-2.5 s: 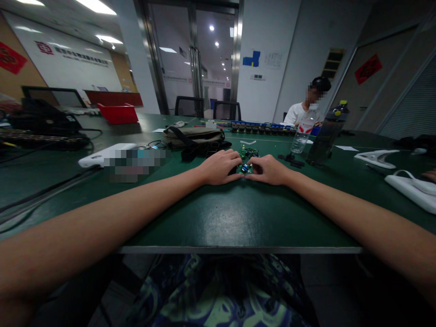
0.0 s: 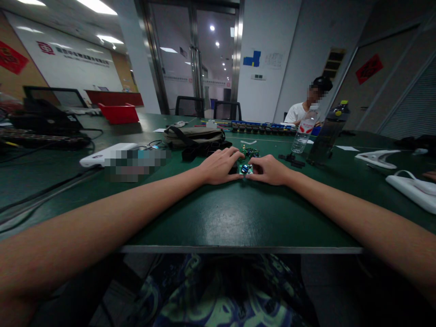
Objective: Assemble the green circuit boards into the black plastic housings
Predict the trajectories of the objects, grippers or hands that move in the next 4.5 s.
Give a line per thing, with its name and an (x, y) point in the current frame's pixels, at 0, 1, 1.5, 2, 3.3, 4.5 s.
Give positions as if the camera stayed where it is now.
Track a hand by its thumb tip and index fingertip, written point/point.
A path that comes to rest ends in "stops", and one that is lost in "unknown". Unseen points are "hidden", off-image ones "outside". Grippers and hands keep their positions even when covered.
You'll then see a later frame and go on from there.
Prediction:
left hand: (243, 177)/(243, 160) (237, 174)/(238, 163) (234, 174)/(239, 162) (233, 174)/(240, 162) (232, 174)/(239, 162) (236, 172)/(235, 163)

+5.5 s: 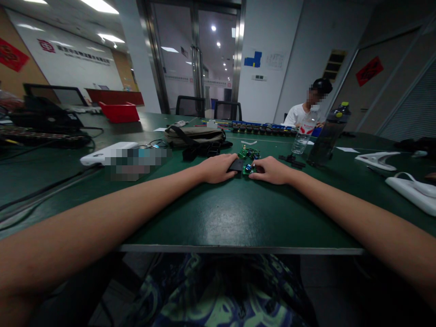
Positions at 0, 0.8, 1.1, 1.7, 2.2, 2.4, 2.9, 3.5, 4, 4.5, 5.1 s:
black plastic housing: (259, 169) (259, 169) (259, 169) (259, 169) (262, 167) (262, 168) (258, 156) (248, 165) stops
left hand: (236, 174)/(237, 164) (236, 174)/(237, 165) (236, 174)/(237, 165) (235, 175)/(235, 166) (233, 174)/(236, 164) (234, 175)/(237, 164) (240, 173)/(242, 157) (245, 173)/(245, 162) (245, 169)/(241, 161) stops
right hand: (249, 178)/(256, 176) (249, 177)/(255, 176) (248, 177)/(257, 176) (252, 174)/(255, 176) (261, 172)/(260, 171) (262, 173)/(263, 171) (256, 159)/(254, 155) (247, 168)/(248, 161) (249, 171)/(250, 161) stops

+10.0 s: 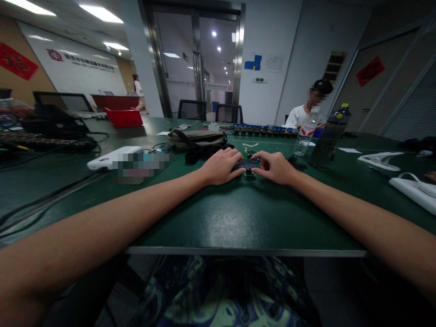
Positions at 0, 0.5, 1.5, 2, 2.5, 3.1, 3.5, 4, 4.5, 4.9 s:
right hand: (252, 171)/(251, 162) (252, 171)/(251, 163) (252, 171)/(251, 163) (251, 171)/(251, 165) (254, 163)/(261, 172) (255, 162)/(261, 174) (256, 163)/(262, 174) (251, 172)/(248, 160) stops

